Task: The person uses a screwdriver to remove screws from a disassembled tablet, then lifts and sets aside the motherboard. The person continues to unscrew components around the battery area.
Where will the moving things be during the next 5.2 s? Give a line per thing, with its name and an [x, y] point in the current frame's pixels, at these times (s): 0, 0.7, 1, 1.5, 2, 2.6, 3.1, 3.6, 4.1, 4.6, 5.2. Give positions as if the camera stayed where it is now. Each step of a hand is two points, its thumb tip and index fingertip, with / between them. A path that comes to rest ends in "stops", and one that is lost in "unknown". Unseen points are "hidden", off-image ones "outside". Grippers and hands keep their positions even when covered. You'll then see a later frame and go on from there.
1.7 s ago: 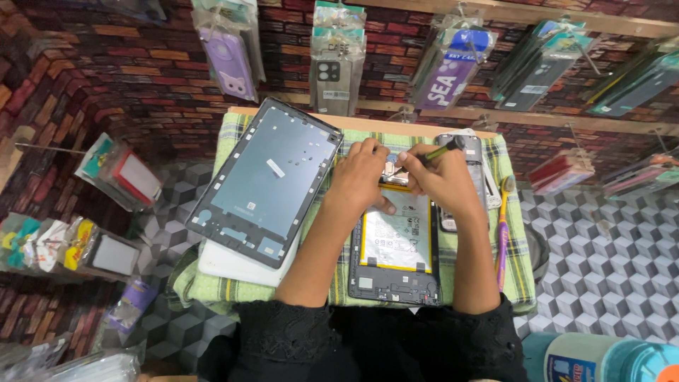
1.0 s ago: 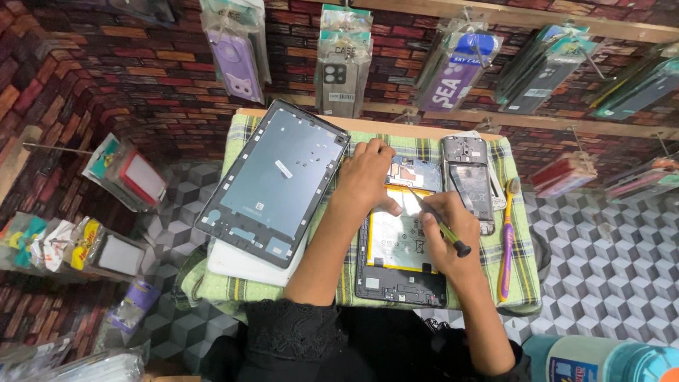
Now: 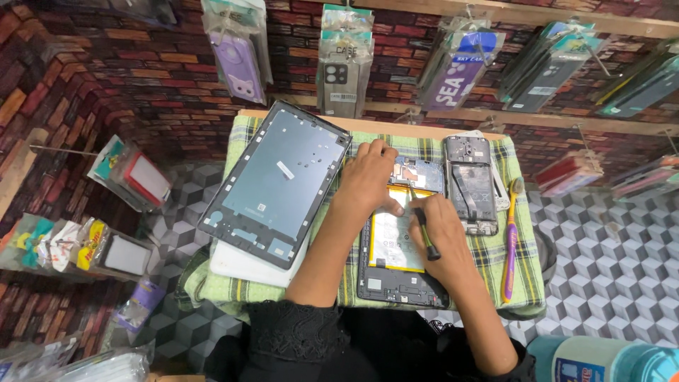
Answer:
green and black screwdriver: [424, 228] [431, 229] [439, 230] [454, 220] [464, 220] [449, 222] [448, 220] [448, 223] [463, 221] [454, 223] [448, 226]
left hand: [395, 215]/[394, 155] [399, 187]/[398, 178] [399, 178]/[400, 177] [401, 176]/[398, 177] [400, 180]/[397, 177] [405, 177]/[401, 172] [400, 179]/[399, 175] [398, 174]/[401, 171] [419, 188]/[418, 179] [385, 163]/[403, 154] [394, 164]/[399, 158]
right hand: [412, 221]/[415, 206] [417, 216]/[422, 205] [424, 213]/[427, 205] [437, 205]/[432, 201] [449, 209]/[441, 204] [432, 208]/[429, 204] [432, 208]/[430, 205] [431, 213]/[429, 205] [451, 202]/[451, 195] [442, 207]/[440, 201] [432, 211]/[431, 205]

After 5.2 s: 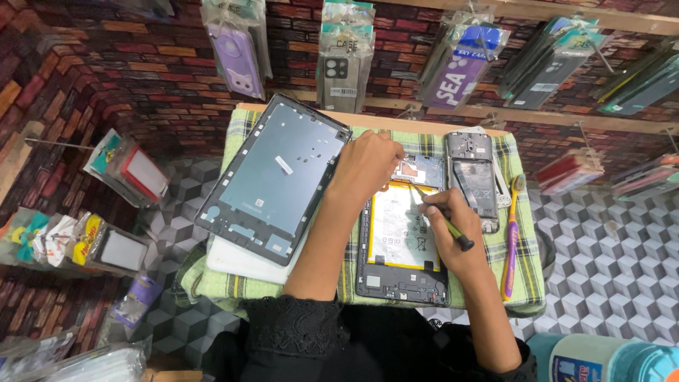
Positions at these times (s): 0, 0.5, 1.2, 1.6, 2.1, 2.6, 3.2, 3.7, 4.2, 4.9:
green and black screwdriver: [448, 223] [444, 225] [427, 200] [424, 187] [422, 191] [428, 184] [426, 187] [421, 203] [423, 206] [417, 210]
left hand: [394, 161]/[399, 154] [403, 180]/[402, 175] [400, 173]/[400, 169] [401, 172]/[401, 167] [399, 174]/[400, 172] [400, 174]/[403, 170] [402, 190]/[398, 178] [403, 183]/[402, 176] stops
right hand: [432, 208]/[431, 202] [429, 210]/[429, 203] [410, 204]/[418, 176] [410, 183]/[420, 164] [414, 183]/[419, 166] [410, 183]/[428, 162] [419, 183]/[428, 163] [432, 192]/[426, 172] [430, 192]/[426, 174] [421, 207]/[412, 182]

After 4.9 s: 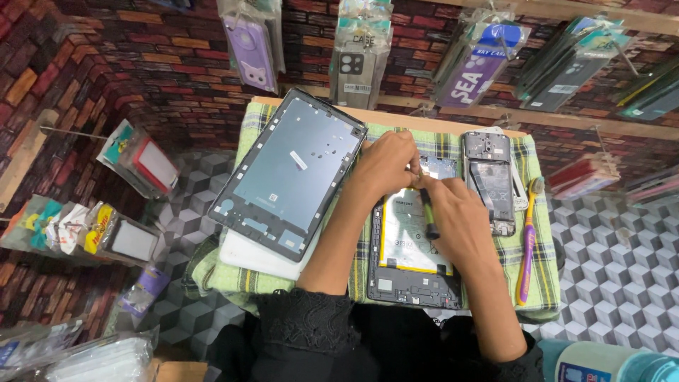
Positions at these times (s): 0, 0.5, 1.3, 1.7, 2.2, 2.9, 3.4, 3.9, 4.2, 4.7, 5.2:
green and black screwdriver: [428, 210] [457, 189] [448, 152] [439, 126] [421, 135] [417, 133] [415, 132] [419, 134] [416, 135] [413, 136] [408, 134]
left hand: [416, 185]/[409, 173] [396, 140]/[401, 140] [383, 150]/[393, 143] [388, 148]/[396, 146] [387, 152]/[393, 148] [385, 163]/[387, 157] [386, 154]/[386, 155] [382, 159]/[388, 151] [386, 161]/[390, 148] [380, 153]/[388, 145] [376, 151]/[383, 145]
right hand: [432, 207]/[424, 181] [441, 187]/[445, 174] [432, 162]/[457, 134] [428, 143]/[480, 97] [414, 152]/[450, 106] [404, 151]/[437, 116] [401, 141]/[430, 107] [416, 145]/[443, 111] [408, 143]/[438, 109] [409, 145]/[435, 114] [405, 141]/[428, 112]

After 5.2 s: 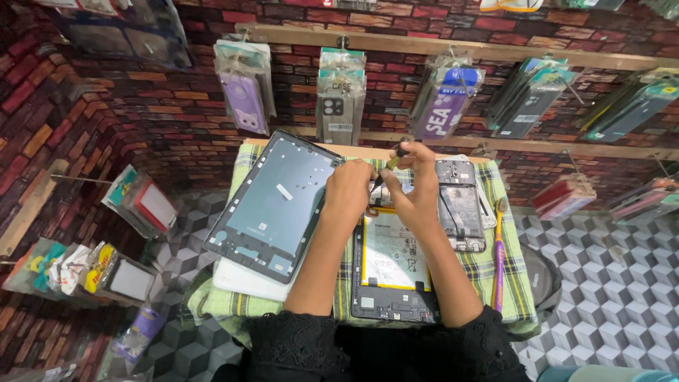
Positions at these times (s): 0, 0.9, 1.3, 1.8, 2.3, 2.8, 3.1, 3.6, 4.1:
green and black screwdriver: [389, 164] [389, 165] [388, 166] [391, 167] [409, 160] [413, 164] [403, 186] [397, 191] [415, 174]
small black cover plate: hidden hidden hidden hidden hidden [374, 191] [374, 191] [376, 192] [379, 171]
left hand: [363, 182]/[370, 177] [364, 186]/[371, 177] [365, 193]/[368, 182] [365, 181]/[374, 176] [365, 188]/[377, 183] [314, 156]/[316, 160] [304, 173]/[309, 169] [306, 162]/[311, 164] [356, 152]/[350, 151]
right hand: [387, 172]/[405, 144] [381, 176]/[404, 147] [383, 175]/[399, 147] [384, 174]/[405, 147] [402, 165]/[431, 141] [414, 168]/[405, 146] [389, 200]/[398, 187] [391, 201]/[399, 197] [403, 175]/[406, 167]

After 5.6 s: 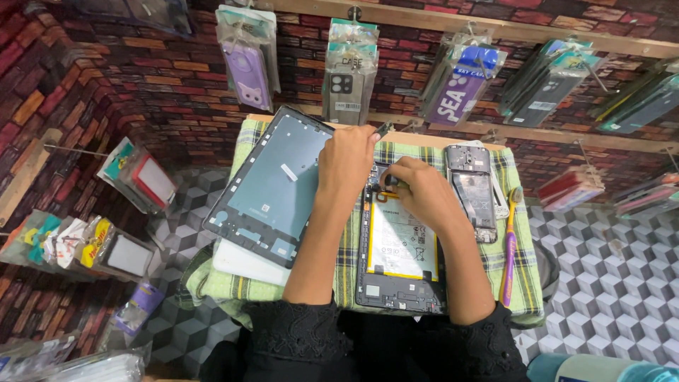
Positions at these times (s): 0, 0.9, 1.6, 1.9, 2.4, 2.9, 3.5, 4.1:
green and black screwdriver: [390, 181] [416, 178] [413, 178] [408, 182] [405, 183] [398, 176] stops
small black cover plate: [382, 131] [381, 132] [385, 133] [385, 135] [386, 139] [383, 142] [384, 145] [379, 139]
left hand: [376, 134]/[370, 139] [377, 135]/[370, 138] [380, 138]/[373, 141] [379, 140]/[374, 137] [379, 143]/[372, 147] [374, 146]/[367, 153] [369, 158]/[367, 157] [371, 149]/[365, 150]
right hand: [402, 190]/[387, 180] [399, 199]/[402, 183] [404, 198]/[402, 183] [402, 192]/[407, 188] [401, 191]/[401, 181] [400, 184]/[391, 159] [413, 187]/[393, 174] [411, 178]/[395, 165]

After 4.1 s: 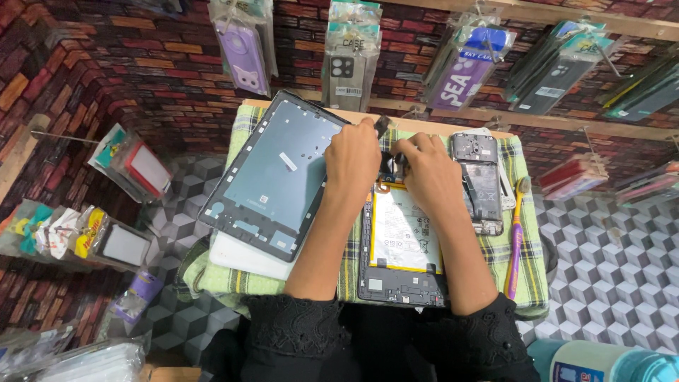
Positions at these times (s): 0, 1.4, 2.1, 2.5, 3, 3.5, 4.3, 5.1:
green and black screwdriver: [400, 161] [396, 163] [428, 158] [426, 165] [422, 162] [442, 157] [463, 147] [442, 150]
blue tablet motherboard: [390, 168] [390, 168] [390, 168] [390, 168] [401, 171] [408, 166] [425, 136] [350, 107]
small black cover plate: [381, 126] [381, 126] [377, 127] [376, 127] [375, 127] [381, 119] [392, 114] [331, 102]
left hand: [372, 137]/[366, 137] [375, 135]/[368, 135] [369, 136]/[363, 139] [365, 139]/[362, 139] [369, 135]/[363, 140] [376, 124]/[372, 128] [386, 117]/[377, 127] [346, 94]/[326, 100]
right hand: [413, 166]/[396, 153] [410, 167]/[388, 153] [422, 139]/[406, 149] [427, 156]/[409, 158] [427, 152]/[409, 156] [444, 141]/[426, 144] [442, 129]/[452, 127] [429, 128]/[434, 130]

